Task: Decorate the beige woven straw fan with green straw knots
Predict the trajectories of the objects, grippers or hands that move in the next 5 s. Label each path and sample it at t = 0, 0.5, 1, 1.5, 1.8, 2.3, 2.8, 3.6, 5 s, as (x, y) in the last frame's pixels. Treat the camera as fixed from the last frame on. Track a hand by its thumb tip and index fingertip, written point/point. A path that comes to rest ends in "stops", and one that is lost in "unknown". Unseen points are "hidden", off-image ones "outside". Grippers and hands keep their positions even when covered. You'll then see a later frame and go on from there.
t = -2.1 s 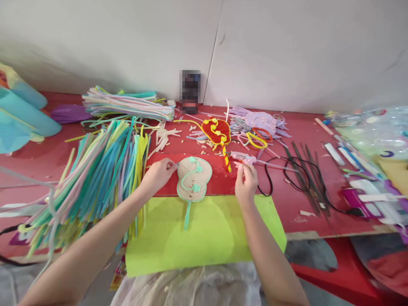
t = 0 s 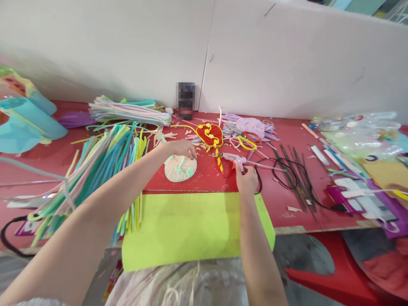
pink hot glue gun: (237, 160) (242, 156) (221, 163) (223, 162) (223, 162) (224, 162) (226, 161) (229, 160) (220, 163)
left hand: (191, 158)/(196, 159) (188, 169)/(192, 170) (188, 169)/(190, 169) (175, 155)/(179, 154) (181, 171)/(183, 167) (164, 169)/(161, 168) (167, 169)/(167, 167) (179, 152)/(178, 147) (187, 175)/(191, 170)
right hand: (238, 166)/(243, 168) (243, 165)/(247, 164) (215, 172)/(228, 164) (218, 172)/(230, 164) (217, 172)/(229, 164) (219, 171)/(231, 163) (223, 171)/(235, 164) (226, 171)/(237, 164) (216, 173)/(227, 165)

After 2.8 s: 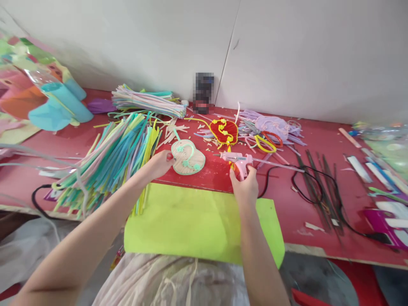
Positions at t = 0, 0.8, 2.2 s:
pink hot glue gun: (238, 161) (241, 161) (229, 161)
left hand: (174, 161)/(175, 159) (188, 145)/(188, 140) (193, 170)/(198, 165)
right hand: (232, 171)/(247, 165) (236, 171)/(249, 165) (225, 171)/(238, 164)

